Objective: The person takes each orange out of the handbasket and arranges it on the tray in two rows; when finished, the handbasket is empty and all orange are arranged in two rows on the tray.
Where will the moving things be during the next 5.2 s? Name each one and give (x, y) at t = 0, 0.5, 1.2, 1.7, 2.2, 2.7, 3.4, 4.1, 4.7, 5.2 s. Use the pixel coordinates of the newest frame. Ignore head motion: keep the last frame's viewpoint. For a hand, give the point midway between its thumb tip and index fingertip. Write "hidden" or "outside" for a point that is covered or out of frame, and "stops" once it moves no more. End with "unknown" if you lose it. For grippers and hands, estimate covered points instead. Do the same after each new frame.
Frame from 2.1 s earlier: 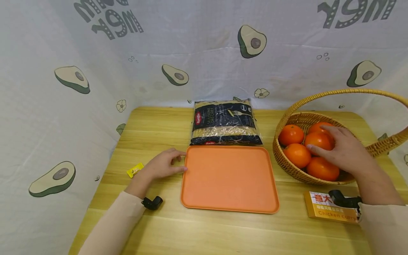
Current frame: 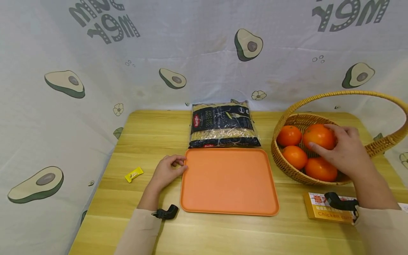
orange: (319, 138) (312, 141) (283, 146) (254, 147) (231, 148) (209, 154) (196, 155) stops
left hand: (194, 164) (194, 164) (193, 164) (193, 164) (193, 164) (193, 164) (193, 166) (193, 173) (194, 176) (194, 176)
right hand: (328, 135) (323, 138) (293, 146) (264, 149) (238, 150) (215, 153) (203, 153) stops

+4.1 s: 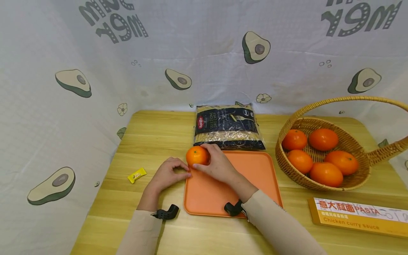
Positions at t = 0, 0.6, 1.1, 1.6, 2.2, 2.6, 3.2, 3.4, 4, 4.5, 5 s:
right hand: (204, 156) (203, 157) (206, 157) (226, 150) (267, 147) (291, 149) (308, 160) (308, 160) (307, 160) (306, 161) (309, 157)

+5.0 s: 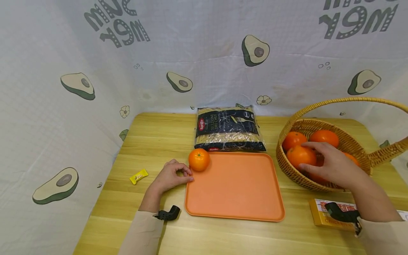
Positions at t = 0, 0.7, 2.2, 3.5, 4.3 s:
orange: (301, 157) (298, 152) (255, 149) (233, 159) (232, 159)
right hand: (310, 158) (312, 153) (268, 151) (244, 159) (244, 161)

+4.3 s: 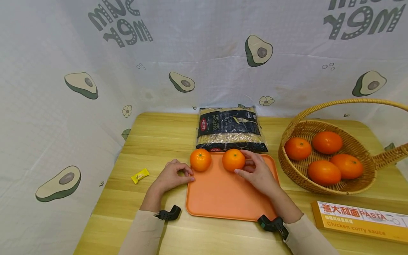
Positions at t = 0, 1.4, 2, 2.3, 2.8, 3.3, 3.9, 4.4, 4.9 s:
right hand: (245, 162) (249, 160) (270, 151) (291, 146) (306, 148) (313, 151) (313, 151) (307, 148) (307, 148)

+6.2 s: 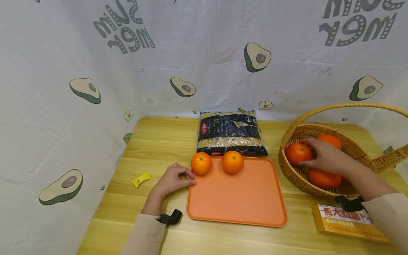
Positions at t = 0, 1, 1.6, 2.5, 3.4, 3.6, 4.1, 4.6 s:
orange: (298, 154) (308, 155) (300, 159) (276, 158) (261, 163) stops
right hand: (309, 154) (320, 157) (313, 161) (285, 159) (270, 164) stops

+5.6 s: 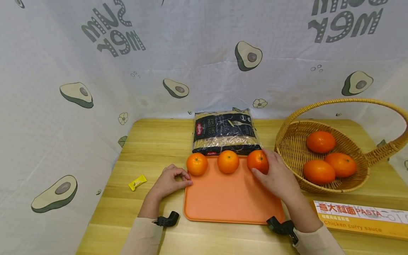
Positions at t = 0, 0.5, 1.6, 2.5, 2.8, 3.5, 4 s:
right hand: (266, 160) (273, 158) (317, 158) (323, 169) (321, 172) stops

